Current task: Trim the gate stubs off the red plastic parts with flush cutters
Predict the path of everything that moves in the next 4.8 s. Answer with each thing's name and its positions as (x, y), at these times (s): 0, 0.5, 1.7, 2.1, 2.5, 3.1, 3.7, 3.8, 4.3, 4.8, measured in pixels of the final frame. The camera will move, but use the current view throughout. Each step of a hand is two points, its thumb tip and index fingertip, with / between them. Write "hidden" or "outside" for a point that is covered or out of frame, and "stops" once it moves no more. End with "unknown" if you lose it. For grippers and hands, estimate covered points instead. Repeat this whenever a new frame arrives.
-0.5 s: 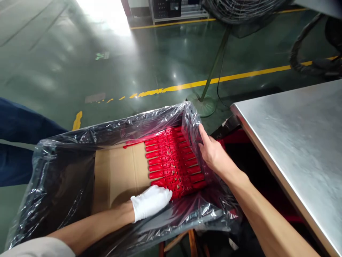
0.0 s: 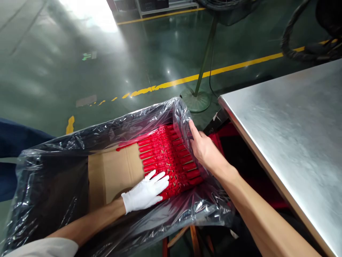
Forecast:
left hand: (163, 198)/(169, 185) (163, 194)/(169, 183) (172, 190)/(177, 177) (173, 186)/(176, 170) (166, 193)/(173, 189) (164, 192)/(171, 186) (164, 189)/(169, 183) (164, 191)/(169, 185) (167, 191)/(172, 178) (164, 182)/(168, 174)
right hand: (195, 140)/(190, 119) (196, 143)/(185, 132) (183, 143)/(181, 134) (192, 140)/(187, 126) (183, 145)/(182, 138) (184, 142)/(183, 133) (184, 144)/(185, 135) (184, 144)/(184, 133) (183, 145)/(183, 138) (185, 146)/(183, 139)

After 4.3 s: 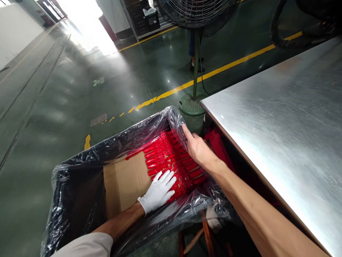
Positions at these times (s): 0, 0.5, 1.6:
left hand: (174, 193)/(177, 180) (169, 185)/(173, 177) (159, 166)/(158, 161)

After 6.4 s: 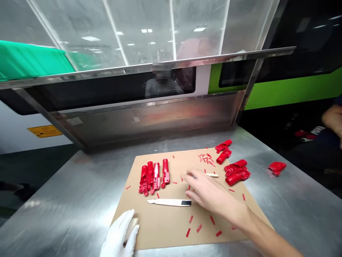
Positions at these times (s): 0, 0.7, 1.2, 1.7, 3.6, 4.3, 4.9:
red plastic tube part: (166, 173) (157, 181) (133, 212) (130, 227) hidden hidden (127, 219)
cream wiping pad: hidden (98, 226) (98, 226) (98, 226) (129, 202) (135, 194) (134, 212)
right hand: (191, 191)/(183, 183) (162, 196)/(161, 155) (149, 209)/(153, 172) (140, 200)/(137, 200) (135, 216)/(128, 212) (142, 196)/(140, 189) (136, 217)/(132, 212)

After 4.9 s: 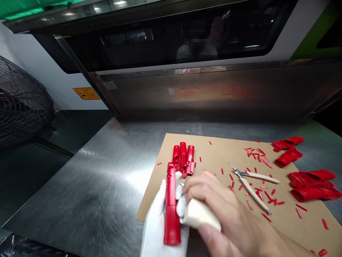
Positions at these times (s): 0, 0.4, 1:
red plastic tube part: (172, 206) (175, 208) (161, 198)
cream wiping pad: (201, 215) (193, 223) (187, 194)
left hand: (169, 182)/(178, 185) (175, 186)/(179, 181) (158, 179)/(161, 174)
right hand: (196, 217)/(186, 205) (196, 225)/(180, 219) (186, 196)/(185, 191)

